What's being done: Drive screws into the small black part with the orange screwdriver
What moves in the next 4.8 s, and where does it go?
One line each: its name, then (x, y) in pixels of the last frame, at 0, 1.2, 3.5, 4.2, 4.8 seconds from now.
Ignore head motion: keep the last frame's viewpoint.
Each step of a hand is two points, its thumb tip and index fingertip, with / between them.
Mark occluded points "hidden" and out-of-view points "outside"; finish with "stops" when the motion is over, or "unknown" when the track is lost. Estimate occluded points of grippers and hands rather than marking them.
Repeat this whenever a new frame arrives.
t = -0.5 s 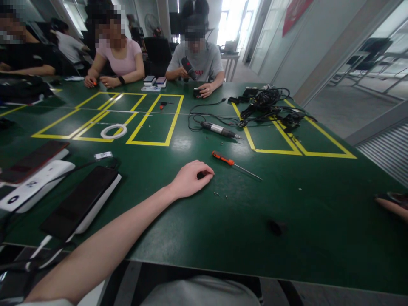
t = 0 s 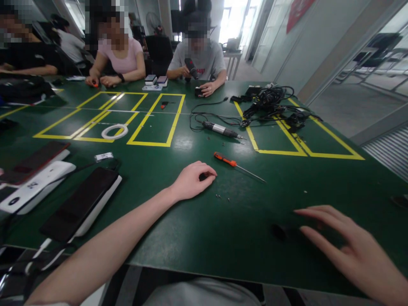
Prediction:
round black plastic piece: (279, 231) (246, 205) hidden hidden hidden
right hand: (294, 230)/(289, 219) (241, 209)/(236, 201) (325, 173)/(321, 177) (230, 200)/(232, 206) (231, 195)/(228, 201)

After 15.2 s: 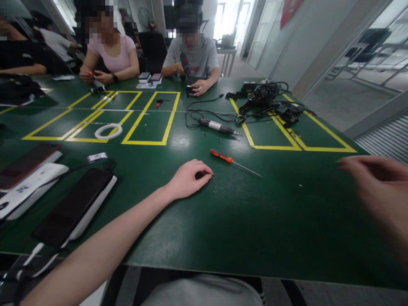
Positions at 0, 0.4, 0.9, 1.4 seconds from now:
right hand: (339, 155)/(339, 159) (211, 193)/(213, 191) (217, 190)/(217, 191) (221, 189)/(220, 192)

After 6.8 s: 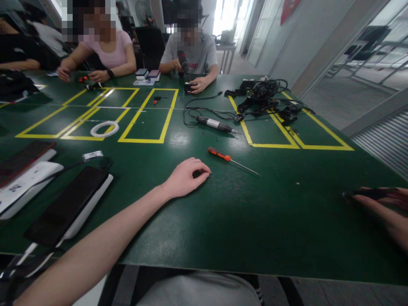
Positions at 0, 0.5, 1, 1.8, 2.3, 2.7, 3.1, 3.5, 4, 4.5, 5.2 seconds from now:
orange screwdriver: (225, 157) (225, 157) (225, 157) (225, 157) (229, 149) (240, 147) (237, 151) (240, 151) (241, 149) (257, 151) (265, 154)
small black part: hidden (242, 190) (219, 191) (218, 185) (215, 176) stops
left hand: (208, 174)/(210, 176) (221, 192)/(227, 179) (223, 200)/(237, 175) (224, 197)/(227, 186) (223, 188)/(220, 177) (221, 189)/(216, 178) (221, 190)/(213, 179) (220, 189)/(215, 178) (217, 191)/(211, 179) (215, 191)/(214, 179) (214, 189)/(219, 181)

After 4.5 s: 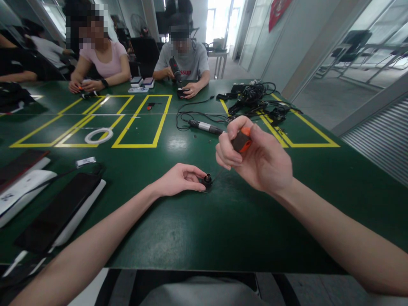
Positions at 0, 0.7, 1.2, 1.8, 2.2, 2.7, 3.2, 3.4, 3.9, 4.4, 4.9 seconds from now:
orange screwdriver: (233, 151) (240, 154) (240, 160) (241, 153) (233, 149) (228, 153) (235, 152) (231, 151) (228, 149) (236, 150) (238, 152)
right hand: (249, 120)/(235, 141) (255, 122)/(246, 156) (258, 133)/(246, 157) (262, 113)/(245, 147) (262, 99)/(234, 144) (253, 112)/(233, 149) (243, 110)/(233, 160) (250, 111)/(229, 149) (240, 120)/(232, 151) (239, 119)/(233, 162) (245, 116)/(234, 159)

